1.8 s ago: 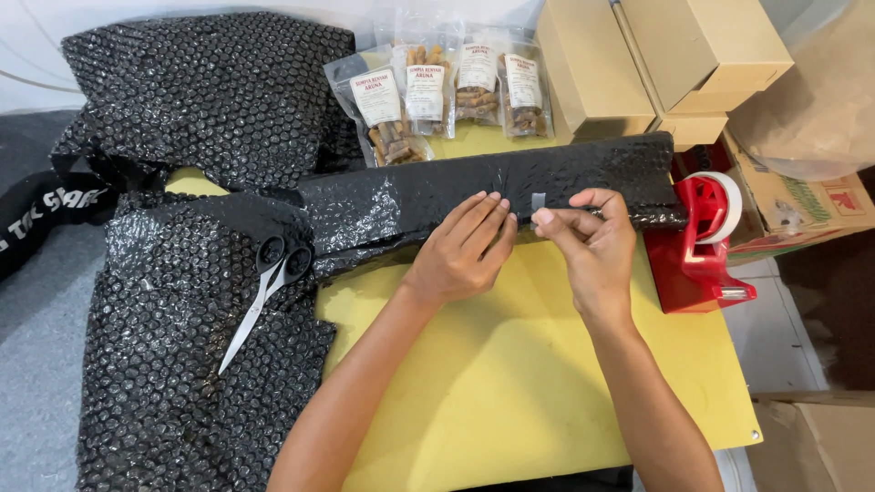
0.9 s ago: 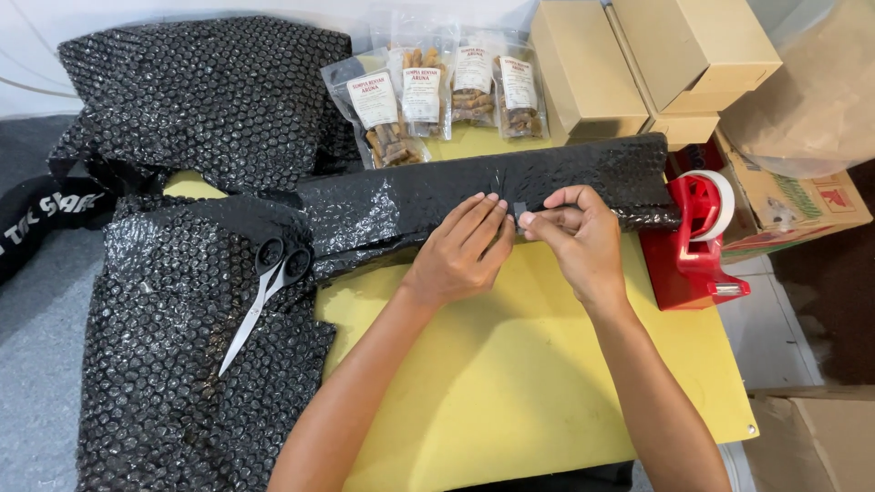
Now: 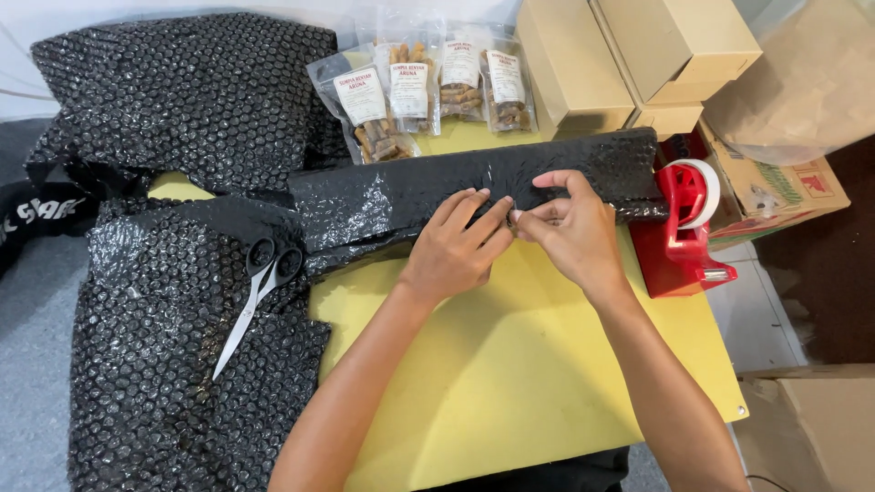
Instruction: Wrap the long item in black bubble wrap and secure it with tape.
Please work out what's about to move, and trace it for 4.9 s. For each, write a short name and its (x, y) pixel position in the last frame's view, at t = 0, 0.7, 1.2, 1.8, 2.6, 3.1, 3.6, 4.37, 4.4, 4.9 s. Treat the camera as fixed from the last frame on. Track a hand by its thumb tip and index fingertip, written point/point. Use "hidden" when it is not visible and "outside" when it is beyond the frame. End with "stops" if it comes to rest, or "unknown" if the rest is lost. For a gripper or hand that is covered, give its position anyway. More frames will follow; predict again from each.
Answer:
long box in black bubble wrap: (476, 193) (475, 190) (486, 194) (490, 203) (489, 201) (480, 203) (477, 208) (485, 207) (488, 206) (494, 207)
left hand: (499, 225)/(506, 223) (496, 218)/(504, 218) (493, 239)/(520, 214) (430, 238)/(404, 192) (418, 248)/(386, 204) (568, 228)/(589, 195) (562, 225)/(586, 201) (569, 229)/(595, 208) stops
right hand: (517, 216)/(535, 186) (510, 219)/(538, 186) (596, 208)/(599, 187) (583, 214)/(586, 179) (581, 213)/(588, 188) (570, 210)/(583, 199) (577, 213)/(583, 199) (715, 259)/(721, 255) (719, 262)/(725, 258) (700, 274)/(703, 268)

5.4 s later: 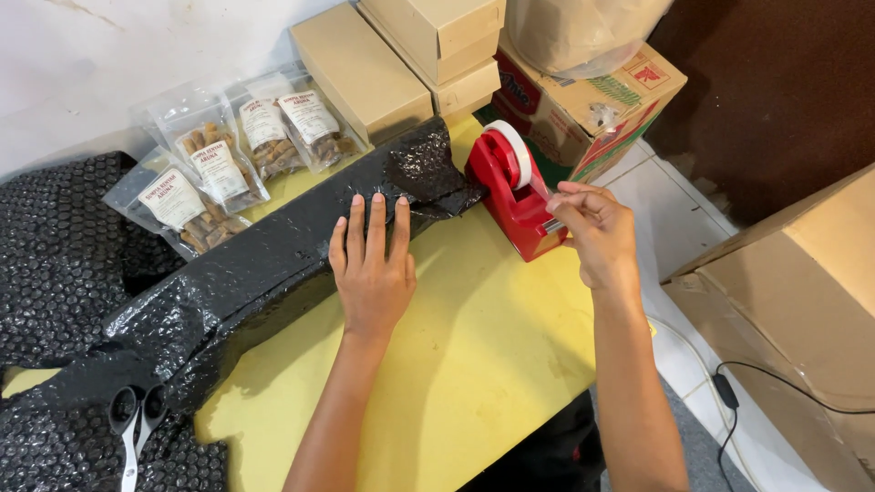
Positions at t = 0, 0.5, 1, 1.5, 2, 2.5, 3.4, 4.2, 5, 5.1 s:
long box in black bubble wrap: (299, 251) (300, 252) (301, 248) (301, 247) (300, 243) (305, 240) (303, 248) (303, 243) (304, 236) (312, 231)
piece of clear tape: hidden hidden hidden (575, 211) (411, 181) (427, 190) (400, 194) (403, 205) (392, 181) (392, 181)
left hand: (392, 238)/(405, 202) (391, 236)/(405, 201) (390, 235)/(406, 200) (393, 231)/(407, 198) (396, 234)/(405, 196) (394, 235)/(396, 200) (392, 245)/(397, 205) (394, 233)/(393, 193) (305, 247)/(286, 225) (281, 248)/(257, 227)
right hand: (554, 203)/(554, 206) (562, 228)/(564, 231) (560, 233)/(561, 230) (581, 206)/(585, 201) (420, 193)/(431, 141) (430, 190)/(435, 185) (408, 199)/(411, 197) (413, 219)/(430, 200) (526, 189)/(536, 178) (552, 191)/(562, 182)

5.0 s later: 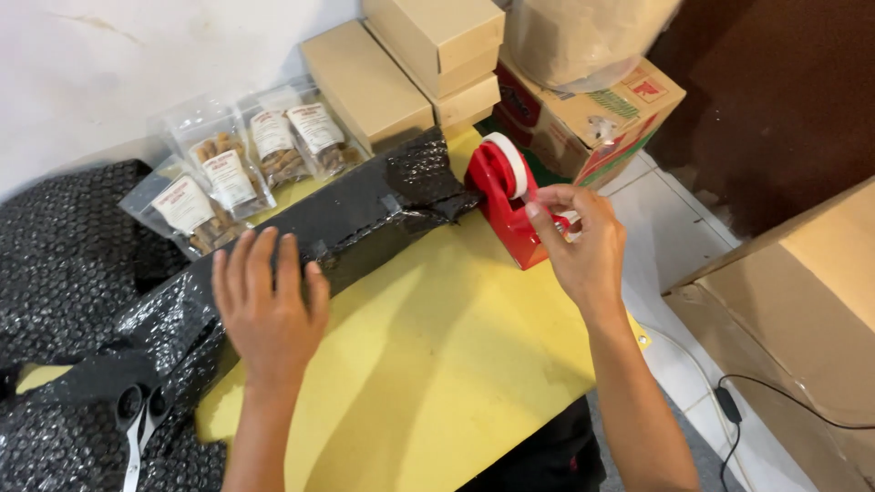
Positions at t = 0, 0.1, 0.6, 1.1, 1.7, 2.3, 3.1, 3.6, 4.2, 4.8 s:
long box in black bubble wrap: (308, 249) (315, 244) (329, 237) (328, 240) (326, 236) (308, 237) (305, 231) (286, 236) (275, 245) (283, 249)
piece of clear tape: hidden hidden hidden hidden hidden hidden (492, 228) (283, 304) (263, 288) (252, 281)
left hand: (308, 260)/(290, 238) (284, 260)/(262, 240) (259, 259)/(245, 248) (257, 260)/(244, 248) (257, 260)/(245, 247) (204, 280)/(198, 251) (225, 303)/(222, 285) (238, 303)/(215, 281) (231, 314)/(210, 291) (237, 317)/(215, 294)
right hand: (528, 209)/(538, 199) (554, 211)/(564, 203) (553, 226)/(549, 228) (566, 230)/(565, 239) (562, 244)/(560, 247) (560, 234)/(558, 240) (497, 233)/(496, 218) (288, 311)/(286, 290) (272, 300)/(289, 278) (257, 288)/(283, 271)

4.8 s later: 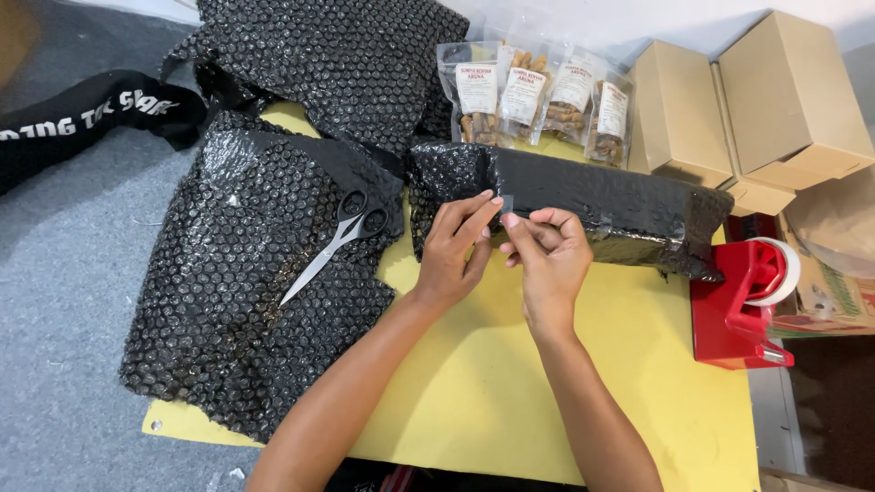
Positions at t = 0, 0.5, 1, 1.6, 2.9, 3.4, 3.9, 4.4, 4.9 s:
long box in black bubble wrap: (574, 208) (576, 208) (577, 208) (588, 205) (602, 205) (599, 200) (629, 231) (584, 255) (575, 254)
left hand: (482, 226)/(500, 200) (478, 229)/(506, 206) (478, 230)/(507, 205) (489, 237)/(520, 203) (542, 255)/(574, 214) (540, 252)/(569, 209) (545, 267)/(544, 214) (569, 286)/(532, 217) (541, 255)/(519, 206)
right hand: (511, 216)/(535, 218) (510, 223)/(545, 209) (515, 232)/(547, 212) (589, 259)/(600, 242) (636, 262)/(641, 213) (639, 243)/(677, 211) (644, 286)/(654, 277) (620, 294)/(623, 264) (641, 235)/(606, 200)

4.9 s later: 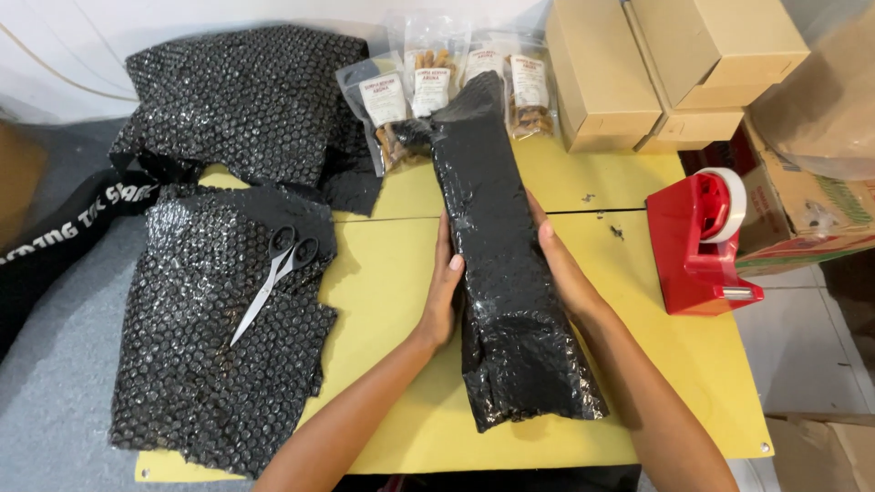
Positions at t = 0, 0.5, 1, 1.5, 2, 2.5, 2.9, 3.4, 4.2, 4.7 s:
long box in black bubble wrap: (499, 246) (495, 238) (493, 240) (496, 237) (494, 198) (482, 201) (497, 202) (497, 181) (491, 213) (492, 214)
left hand: (463, 256)/(444, 211) (437, 257)/(437, 215) (443, 242)/(434, 205) (469, 270)/(444, 217) (452, 221)/(437, 183) (473, 348)/(434, 256) (452, 244)/(439, 233) (477, 260)/(454, 221) (475, 222)/(437, 182) (473, 374)/(535, 336)
right hand: (543, 215)/(522, 185) (521, 252)/(510, 215) (531, 229)/(538, 180) (518, 255)/(544, 179) (523, 201)/(549, 146) (516, 304)/(519, 231) (547, 255)/(557, 206) (508, 278)/(502, 247) (547, 221)/(532, 200) (537, 318)/(540, 240)

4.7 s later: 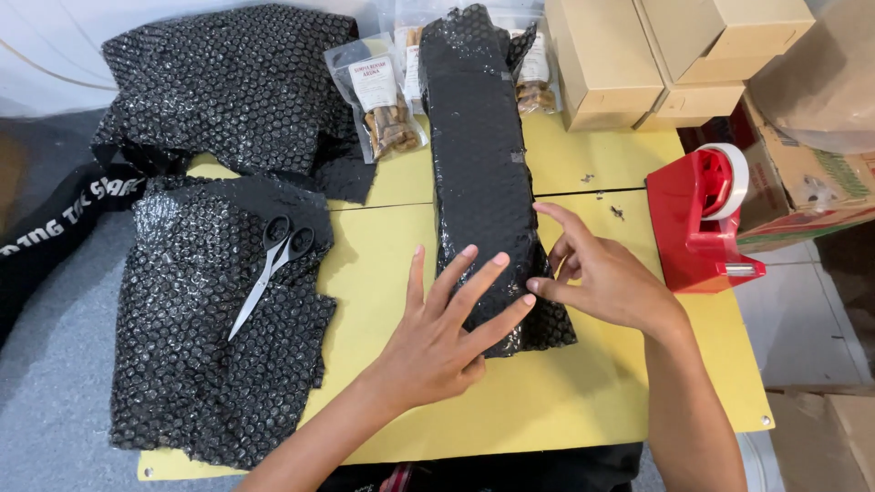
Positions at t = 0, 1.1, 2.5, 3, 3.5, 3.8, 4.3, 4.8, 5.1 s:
long box in black bubble wrap: (484, 184) (481, 187) (486, 214) (486, 198) (481, 192) (481, 190) (480, 188) stops
left hand: (469, 343)/(529, 302) (518, 396)/(512, 375) (500, 356)/(528, 337) (469, 367)/(520, 357) (557, 384)/(519, 369) (565, 430)/(569, 409) (484, 318)/(491, 300) (520, 328)/(515, 286) (531, 337)/(519, 284)
right hand: (531, 287)/(532, 210) (566, 247)/(566, 240) (477, 113)/(474, 91) (550, 239)/(551, 227) (539, 290)/(544, 276) (544, 291)/(549, 280) (545, 290)/(537, 281) stops

